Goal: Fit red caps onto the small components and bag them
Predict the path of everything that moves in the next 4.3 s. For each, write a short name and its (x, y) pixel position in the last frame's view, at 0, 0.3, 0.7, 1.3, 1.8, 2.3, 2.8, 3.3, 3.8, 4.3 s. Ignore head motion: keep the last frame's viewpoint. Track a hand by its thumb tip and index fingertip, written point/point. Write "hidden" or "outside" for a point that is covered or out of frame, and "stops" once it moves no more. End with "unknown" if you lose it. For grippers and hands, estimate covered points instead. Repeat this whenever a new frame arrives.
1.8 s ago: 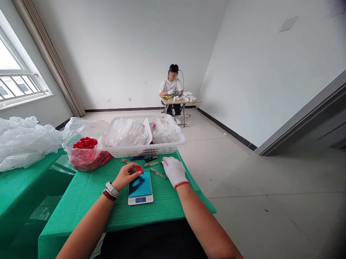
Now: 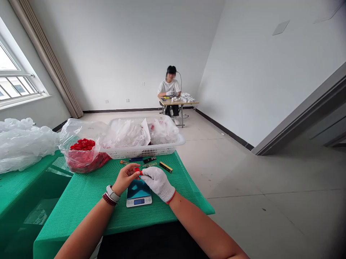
left hand: (141, 172)/(139, 167) (141, 170)/(138, 167) (141, 174)/(140, 170) (141, 173)/(142, 174) (139, 173)/(141, 170) (142, 175)/(142, 174) (139, 169)/(138, 178) (141, 175)/(139, 172) (140, 174)/(142, 173) (140, 171)/(139, 181)

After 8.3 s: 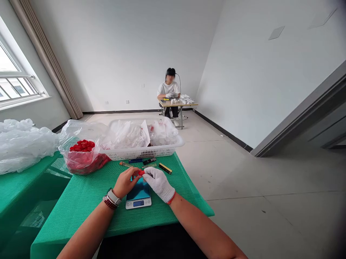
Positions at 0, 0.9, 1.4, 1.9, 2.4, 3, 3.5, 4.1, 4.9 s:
left hand: (140, 175)/(140, 172) (140, 176)/(141, 173) (136, 169)/(138, 175) (141, 174)/(142, 177) (139, 172)/(139, 181) (139, 173)/(144, 171) (142, 175)/(142, 171) (140, 173)/(141, 174) (139, 171)/(135, 182)

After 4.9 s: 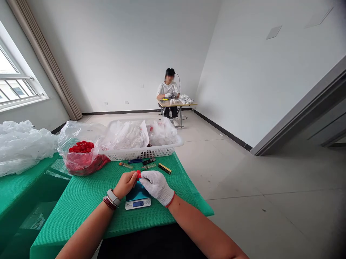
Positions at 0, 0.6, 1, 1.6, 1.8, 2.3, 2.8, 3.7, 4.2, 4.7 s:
left hand: (138, 172)/(135, 183) (140, 175)/(138, 175) (140, 176)/(140, 171) (141, 176)/(141, 173) (140, 175)/(141, 174) (140, 174)/(140, 181) (139, 174)/(142, 172) (140, 175)/(140, 175) (140, 173)/(138, 180) (139, 173)/(136, 186)
right hand: (141, 179)/(140, 180) (144, 173)/(143, 176) (143, 174)/(142, 178) (143, 174)/(141, 176) (143, 174)/(140, 176) (142, 176)/(141, 179) (145, 172)/(142, 175) (144, 175)/(142, 178) (143, 176)/(142, 180) (142, 178)/(143, 183)

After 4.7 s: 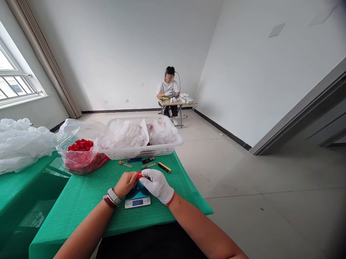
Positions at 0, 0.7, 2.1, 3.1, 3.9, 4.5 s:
left hand: (138, 171)/(135, 185) (140, 175)/(138, 187) (139, 173)/(138, 189) (141, 176)/(139, 175) (140, 175)/(140, 172) (140, 174)/(141, 175)
right hand: (141, 177)/(143, 182) (141, 176)/(141, 179) (142, 174)/(143, 178) (143, 173)/(145, 179) (141, 174)/(141, 177) (142, 176)/(138, 172)

